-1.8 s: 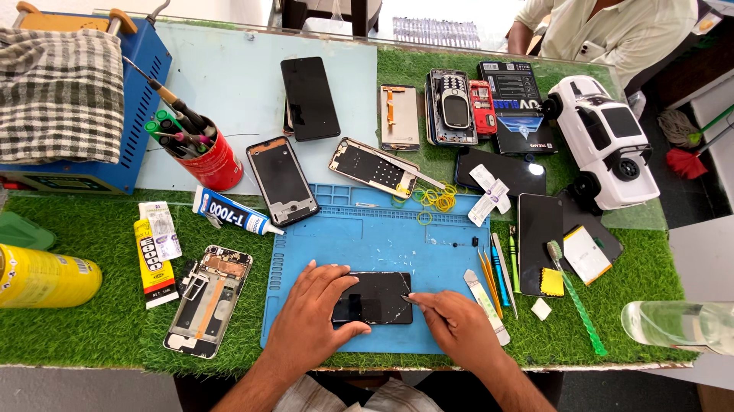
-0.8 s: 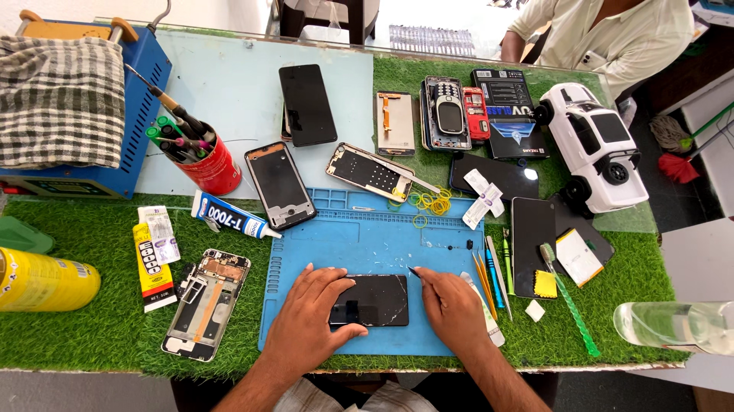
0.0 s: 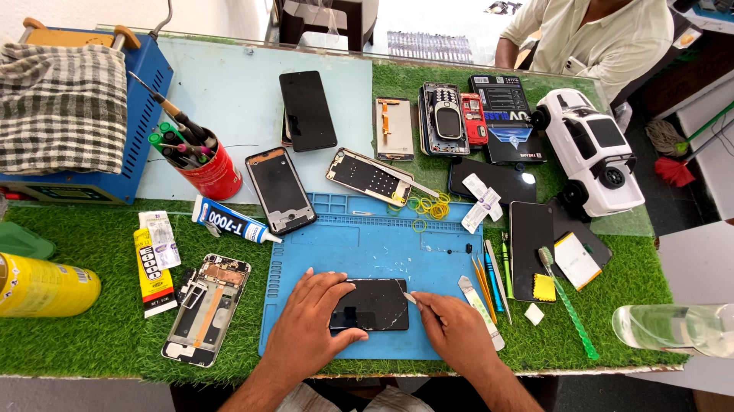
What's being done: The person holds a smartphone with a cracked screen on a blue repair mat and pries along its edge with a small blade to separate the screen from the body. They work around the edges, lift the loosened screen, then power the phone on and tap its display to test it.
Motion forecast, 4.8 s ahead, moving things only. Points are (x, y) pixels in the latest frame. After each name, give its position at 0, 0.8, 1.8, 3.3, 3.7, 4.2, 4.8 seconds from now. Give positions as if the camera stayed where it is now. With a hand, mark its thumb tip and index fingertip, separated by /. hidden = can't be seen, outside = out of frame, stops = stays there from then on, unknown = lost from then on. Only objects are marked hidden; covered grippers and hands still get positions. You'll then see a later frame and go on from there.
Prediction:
small metal blade: (411, 298) (410, 300) (413, 298) (411, 290) (411, 278) (420, 282) (412, 283)
right hand: (421, 308)/(417, 296) (417, 309)/(420, 316) (420, 303)/(420, 308) (417, 293)/(418, 300) (421, 291)/(418, 278) (427, 297)/(424, 283) (419, 295)/(417, 286)

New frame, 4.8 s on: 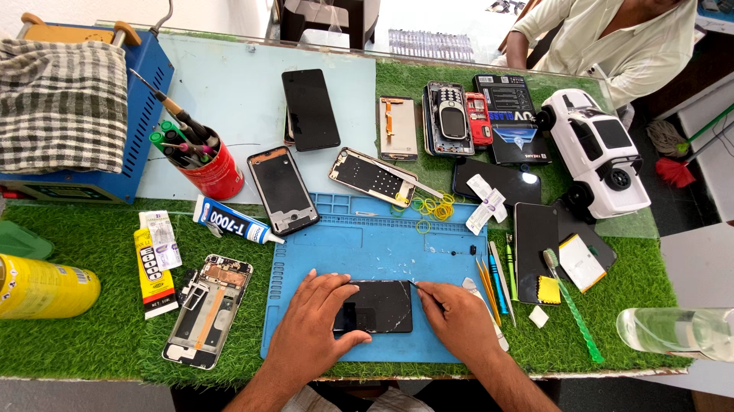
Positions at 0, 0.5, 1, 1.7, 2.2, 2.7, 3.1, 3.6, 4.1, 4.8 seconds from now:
small metal blade: (414, 284) (416, 282) (415, 284) (416, 281) (404, 282) (402, 283) (402, 283) (403, 284) (401, 296) (410, 300)
left hand: (370, 343)/(353, 290) (369, 341)/(352, 288) (370, 342)/(352, 289) (369, 342)/(351, 289) (380, 302)/(377, 283) (397, 291)/(393, 281) (394, 285)/(391, 281) (370, 269)/(360, 266) (349, 348)/(325, 278) (358, 341)/(334, 278)
right hand: (421, 296)/(419, 287) (427, 290)/(427, 286) (423, 293)/(423, 289) (427, 287)/(425, 285) (416, 291)/(413, 288) (414, 291)/(410, 288) (414, 292)/(410, 289) (413, 293)/(409, 288) (412, 302)/(410, 306) (420, 299)/(421, 311)

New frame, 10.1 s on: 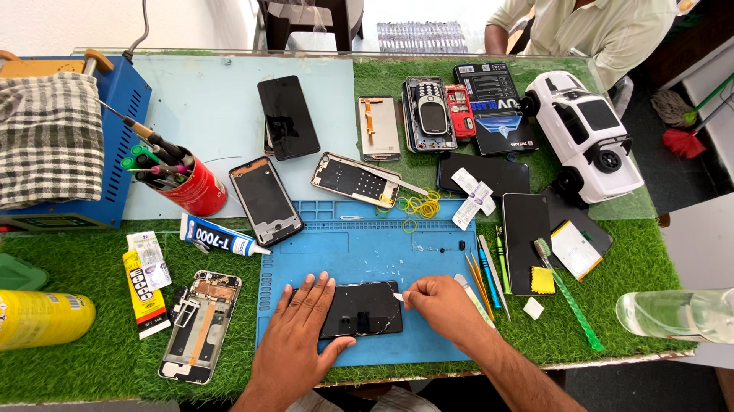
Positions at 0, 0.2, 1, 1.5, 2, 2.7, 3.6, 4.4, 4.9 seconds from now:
right hand: (405, 294)/(408, 312) (409, 293)/(412, 308) (405, 294)/(410, 311) (408, 288)/(415, 305) (400, 295)/(406, 312) (403, 289)/(403, 304) (405, 295)/(409, 299) (398, 291)/(407, 297) (409, 298)/(412, 301)

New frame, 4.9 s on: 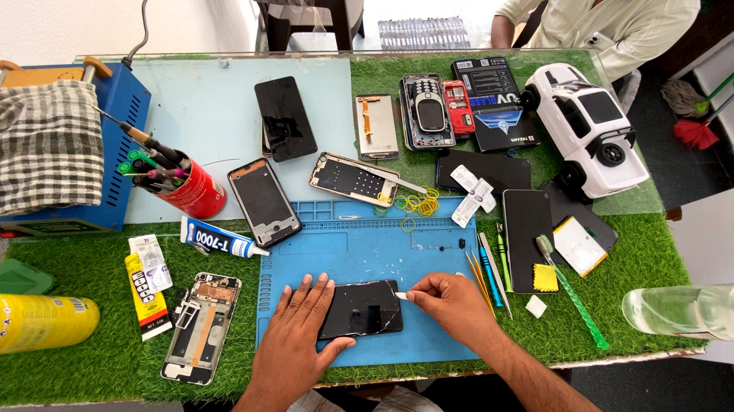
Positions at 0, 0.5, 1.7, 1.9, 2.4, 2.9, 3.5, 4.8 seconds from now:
right hand: (412, 297)/(415, 299) (402, 293)/(411, 302) (406, 300)/(413, 303) (402, 298)/(410, 303) (394, 294)/(403, 302) (415, 296)/(410, 295) (403, 303)/(404, 309) (405, 302)/(408, 309)

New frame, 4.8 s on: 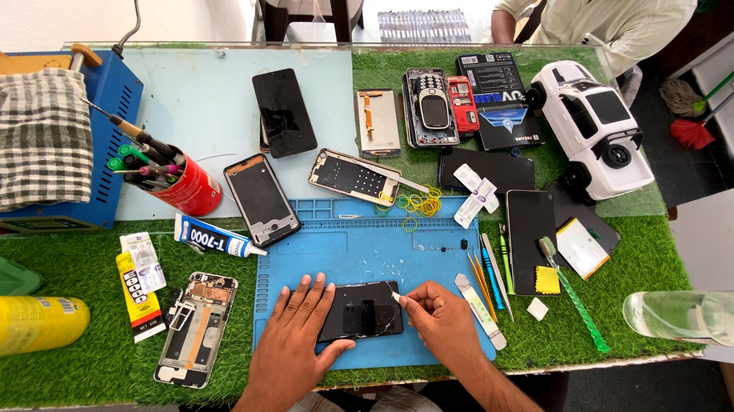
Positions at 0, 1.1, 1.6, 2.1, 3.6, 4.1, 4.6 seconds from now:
small metal blade: (396, 296) (402, 272) (404, 281) (395, 279) (391, 283) (399, 287) (399, 289)
left hand: (352, 345)/(329, 287) (353, 343)/(329, 286) (354, 341)/(330, 284) (355, 343)/(331, 285) (372, 317)/(372, 274) (376, 329)/(362, 294) (372, 335)/(365, 281)
right hand: (404, 301)/(406, 308) (408, 280)/(408, 273) (415, 288)/(415, 281) (406, 281)/(401, 279) (405, 279)/(394, 285) (411, 292)/(400, 281) (408, 295)/(402, 288)

